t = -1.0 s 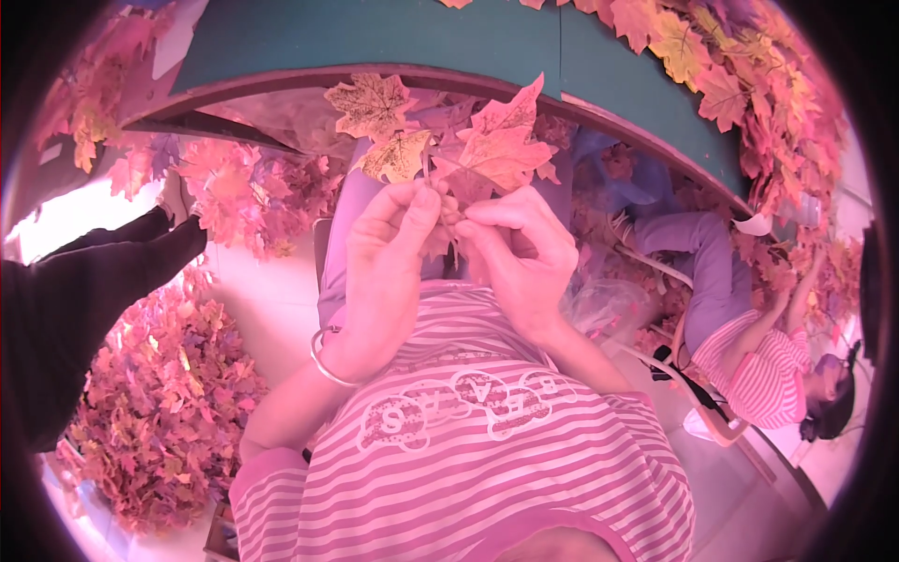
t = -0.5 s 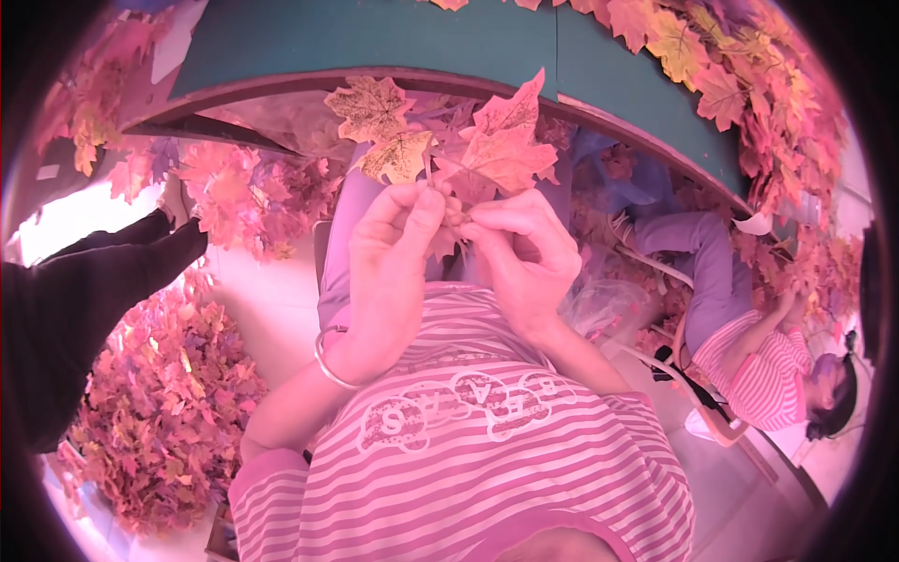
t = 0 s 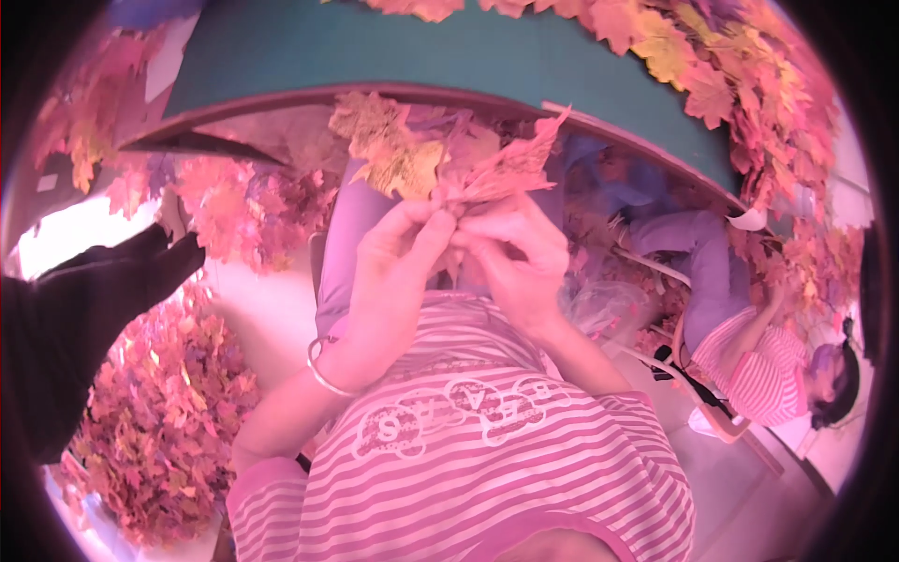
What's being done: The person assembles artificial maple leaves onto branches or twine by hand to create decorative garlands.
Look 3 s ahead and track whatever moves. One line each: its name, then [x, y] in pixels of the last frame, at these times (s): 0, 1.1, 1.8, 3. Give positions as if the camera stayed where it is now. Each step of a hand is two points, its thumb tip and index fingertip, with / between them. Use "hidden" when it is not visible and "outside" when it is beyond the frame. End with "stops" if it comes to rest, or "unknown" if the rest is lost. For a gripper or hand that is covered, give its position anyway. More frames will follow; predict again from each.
red artificial maple leaf: hidden hidden [500, 313] [479, 288]
left hand: [439, 215]/[451, 211] [440, 232]/[448, 219] [468, 252]/[430, 170] [454, 224]/[397, 166]
right hand: [459, 235]/[466, 226] [768, 123]/[768, 116] [495, 283]/[495, 269] [476, 254]/[481, 245]

